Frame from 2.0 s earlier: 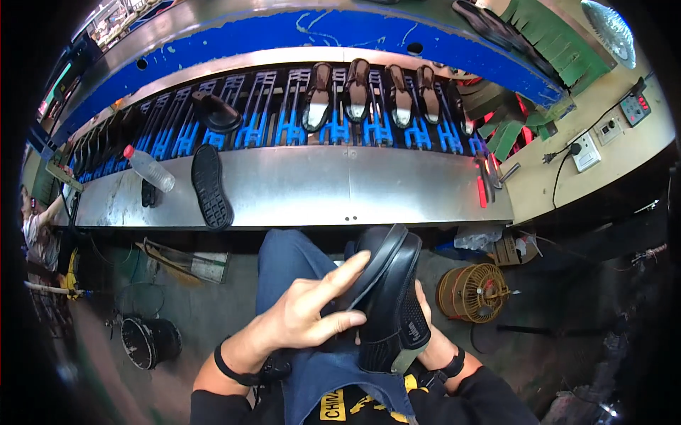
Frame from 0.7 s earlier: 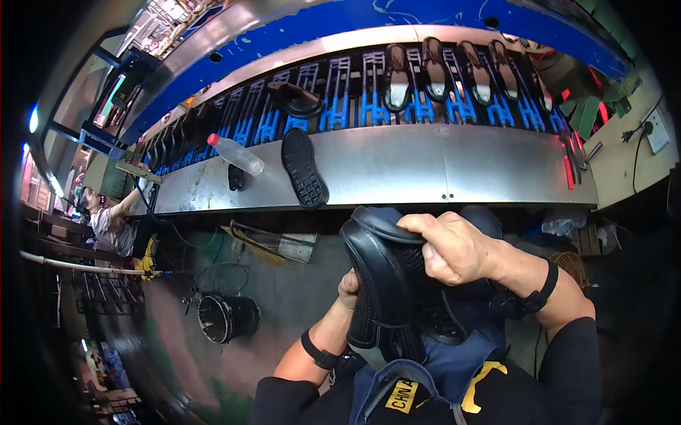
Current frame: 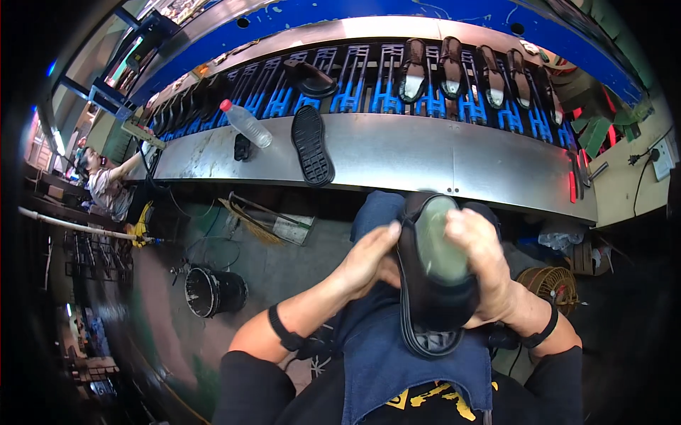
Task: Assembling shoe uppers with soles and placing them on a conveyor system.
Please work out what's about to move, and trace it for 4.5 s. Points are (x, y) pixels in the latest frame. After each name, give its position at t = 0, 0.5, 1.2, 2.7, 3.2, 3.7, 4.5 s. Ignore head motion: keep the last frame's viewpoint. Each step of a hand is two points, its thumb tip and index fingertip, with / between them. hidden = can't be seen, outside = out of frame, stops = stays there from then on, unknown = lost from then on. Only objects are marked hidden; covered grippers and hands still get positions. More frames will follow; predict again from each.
black shoe upper on green last: (439, 266) (438, 214) (447, 172) (442, 242) (437, 231) (479, 228) (339, 85)
black rubber sole: (415, 303) (430, 244) (444, 217) (412, 218) (410, 204) (472, 233) hidden
black shoe upper on green last: (413, 70) (413, 70) (413, 70) (413, 70) (413, 70) (413, 70) (425, 89)
left hand: (392, 226)/(409, 232) (433, 191)/(433, 200) (438, 232)/(436, 212) (433, 260)/(402, 195) (423, 220)/(409, 189) (458, 284)/(463, 234) (360, 103)/(344, 88)
right hand: (439, 295)/(449, 249) (449, 196)/(444, 206) (449, 232)/(460, 211) (444, 231)/(451, 175) (454, 227)/(460, 197) (519, 214)/(496, 219) (455, 130)/(449, 113)

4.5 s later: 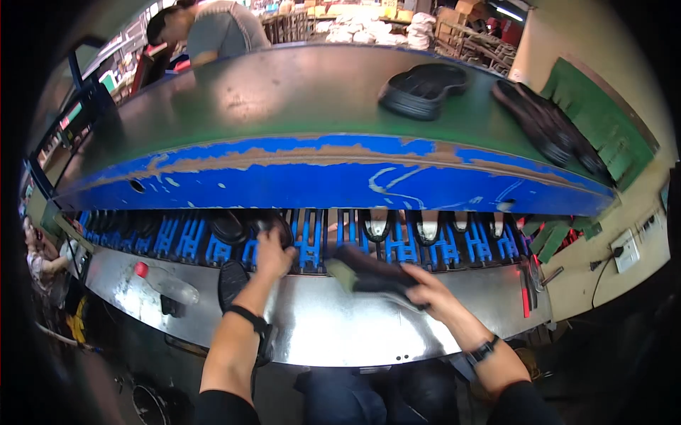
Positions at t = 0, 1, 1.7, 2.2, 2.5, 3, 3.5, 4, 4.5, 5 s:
black shoe upper on green last: (271, 227) hidden (247, 212) stops
black shoe upper on green last: (378, 276) (440, 326) (435, 329) (441, 333) (422, 325) (423, 322) (425, 322) (445, 328) (452, 316) (450, 320)
black rubber sole: (424, 89) (466, 86) (477, 79) (420, 263) (311, 308) (307, 307) (306, 305) (307, 308) (312, 301) (307, 335)
left hand: (296, 249)/(277, 228) (502, 129)/(489, 110) (448, 242)/(467, 230) (395, 368)/(387, 365) (332, 360)/(323, 355) (326, 362)/(316, 356) (323, 360)/(313, 356) (323, 362)/(313, 356) (322, 357)/(313, 346) (569, 232)/(581, 202)
right hand: (408, 297)/(399, 267) (429, 357)/(445, 332) (435, 354)/(451, 329) (447, 345)/(461, 319) (445, 347)/(459, 323) (446, 352)/(460, 327) (446, 350)/(461, 324) (472, 342)/(462, 333) (479, 330)/(468, 326) (462, 333)/(451, 327)

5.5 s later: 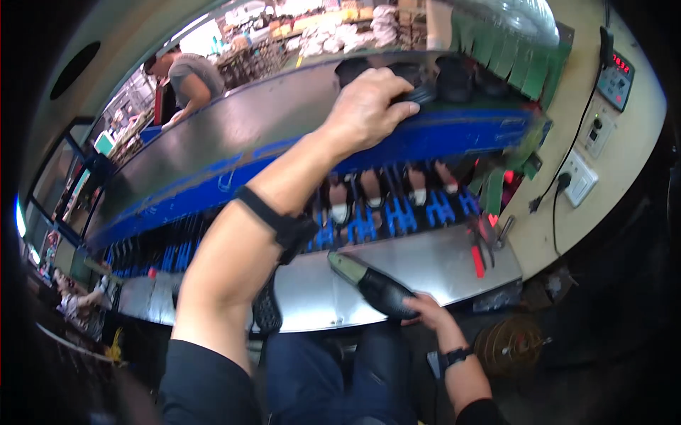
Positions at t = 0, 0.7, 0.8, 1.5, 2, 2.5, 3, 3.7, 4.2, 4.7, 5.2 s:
black shoe upper on green last: (375, 287) (361, 357) (367, 388) (378, 373) (345, 377) (347, 379) (316, 413) (301, 418) (313, 420) (352, 401) (342, 402)
black rubber sole: (411, 83) (266, 379) (272, 378) (242, 381) (264, 385) (270, 378) (227, 401) (254, 404) (269, 407) (307, 386) (295, 386)
left hand: (410, 116)/(403, 99) (312, 405)/(313, 399) (264, 347)/(252, 336) (220, 344)/(264, 335) (236, 332)/(267, 333) (238, 325)/(265, 327) (232, 386)/(281, 375) (237, 399)/(287, 384) outside/(274, 390) (328, 415)/(299, 368) (311, 406)/(296, 359)
right hand: (404, 300)/(399, 295) (362, 328)/(371, 297) (357, 351)/(366, 327) (395, 374)/(376, 372) (370, 369)/(341, 372) (365, 364)/(339, 369) (332, 412)/(317, 393) (333, 414)/(317, 397) (342, 413)/(324, 394) (374, 376)/(344, 363) (371, 369)/(332, 366)

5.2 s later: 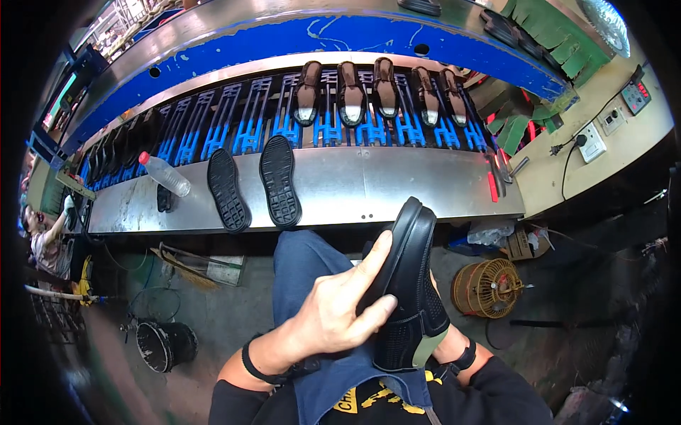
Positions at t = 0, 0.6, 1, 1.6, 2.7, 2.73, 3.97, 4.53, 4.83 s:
black shoe upper on green last: (413, 295) (303, 314) (324, 310) (336, 314) (369, 250) (369, 251) (374, 209) (346, 276) (415, 295)
black rubber sole: (389, 266) (323, 269) (348, 278) (346, 279) (377, 297) (379, 309) (386, 269) (374, 244) (406, 274)
left hand: (388, 300)/(383, 232) (277, 287)/(312, 254) (294, 292)/(338, 252) (308, 291)/(339, 253) (378, 304)/(378, 298) (379, 336)/(380, 330) (364, 253)/(358, 220) (342, 256)/(345, 235) (369, 319)/(375, 294)
right hand: (428, 261)/(385, 258) (337, 286)/(325, 233) (353, 282)/(328, 230) (357, 309)/(350, 254) (399, 313)/(401, 304) (405, 335)/(407, 327) (406, 235)/(374, 228) (366, 261)/(379, 219) (469, 293)/(451, 281)

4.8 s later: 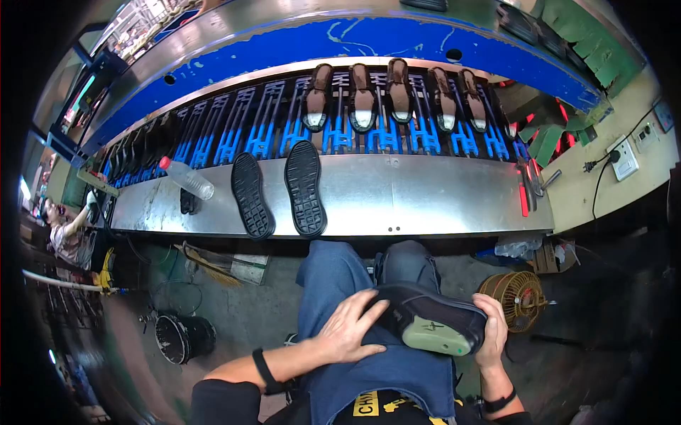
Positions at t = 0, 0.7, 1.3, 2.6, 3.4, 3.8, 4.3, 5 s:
black shoe upper on green last: (431, 319) (260, 139) (241, 120) stops
black shoe upper on green last: (317, 97) (309, 141) (421, 196) (429, 306) (422, 283) (408, 312) (384, 359) (386, 366)
black rubber sole: (425, 4) (425, 4) (425, 4) (338, 286) (333, 314) (340, 312) (342, 336) (350, 340)
left hand: (385, 335)/(393, 310) (264, 121)/(250, 113) (417, 64)/(430, 29) (311, 237)/(327, 226) (277, 281)/(330, 271) (299, 276)/(347, 273) (318, 327)/(372, 310) (330, 354)/(378, 320)
right hand: (487, 317)/(470, 301) (295, 135)/(307, 120) (460, 212)/(449, 200) (454, 286)/(426, 290) (452, 264)/(407, 262) (444, 298)/(394, 306) (422, 355)/(380, 337) (419, 356)/(382, 340)

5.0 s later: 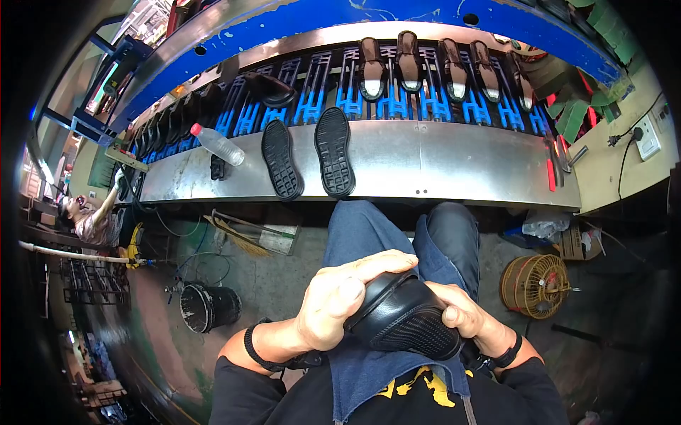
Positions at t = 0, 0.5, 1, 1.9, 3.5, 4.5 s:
black shoe upper on green last: (410, 319) (420, 315) (462, 278) (343, 260) (408, 228) (423, 204)
black rubber sole: (375, 292) (390, 293) (436, 250) (370, 216) (408, 281) (427, 216)
left hand: (352, 286)/(404, 264) (400, 336)/(408, 269) (433, 313)/(421, 232) (313, 233)/(362, 215) (390, 326)/(398, 319) (401, 222)/(407, 209)
right hand: (444, 314)/(407, 298) (448, 308)/(408, 298) (480, 260)/(437, 254) (384, 304)/(396, 261) (418, 327)/(424, 317) (433, 204)/(423, 187)

